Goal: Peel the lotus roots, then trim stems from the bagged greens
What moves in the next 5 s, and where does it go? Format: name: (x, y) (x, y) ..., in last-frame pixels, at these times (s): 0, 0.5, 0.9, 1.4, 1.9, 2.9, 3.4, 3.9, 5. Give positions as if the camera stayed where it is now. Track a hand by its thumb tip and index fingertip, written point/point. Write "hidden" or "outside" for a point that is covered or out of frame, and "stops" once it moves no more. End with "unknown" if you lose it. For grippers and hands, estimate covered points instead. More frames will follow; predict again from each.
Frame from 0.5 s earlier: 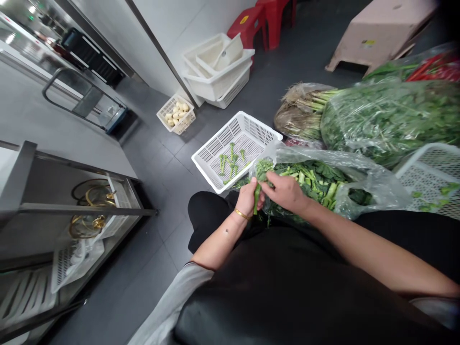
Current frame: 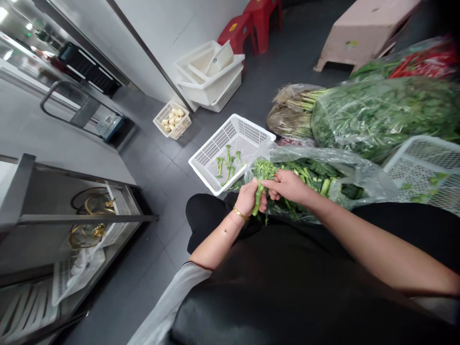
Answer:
green broccolini stalk: (260, 185) (267, 171) (275, 171) (274, 181) (222, 166) stops
leafy green broccolini stalk: hidden hidden hidden hidden hidden hidden (268, 182) (239, 184) (259, 183)
left hand: (258, 178)/(264, 193) (267, 159)/(272, 172) (282, 156)/(290, 176) (276, 167)/(280, 182) (219, 147)/(221, 151) (256, 186)/(264, 199) (268, 195)/(262, 190) (240, 184)/(240, 192) (254, 178)/(257, 188)
right hand: (256, 183)/(269, 188) (274, 181)/(272, 182) (429, 168)/outside (277, 179)/(280, 184) (374, 171)/(379, 171) (297, 197)/(295, 196) (275, 187)/(276, 191) (254, 214)/(266, 218) (259, 186)/(268, 193)

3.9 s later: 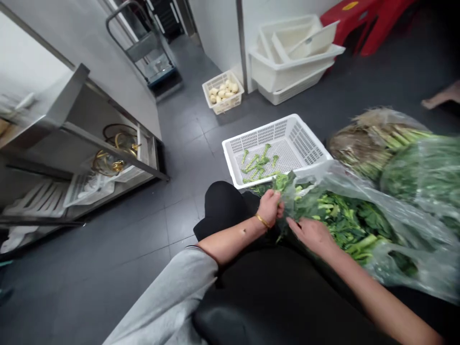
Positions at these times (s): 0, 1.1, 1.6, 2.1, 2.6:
leafy green broccolini stalk: (282, 190) (317, 203) (316, 196) (310, 194) (298, 187)
left hand: (284, 190)/(278, 199) (314, 195)/(308, 206) (312, 188)/(301, 201) (304, 186)/(300, 200) (293, 183)/(295, 196)
right hand: (282, 227)/(291, 237) (318, 206)/(322, 219) (311, 202)/(313, 215) (299, 209)/(307, 223) (283, 225)/(288, 230)

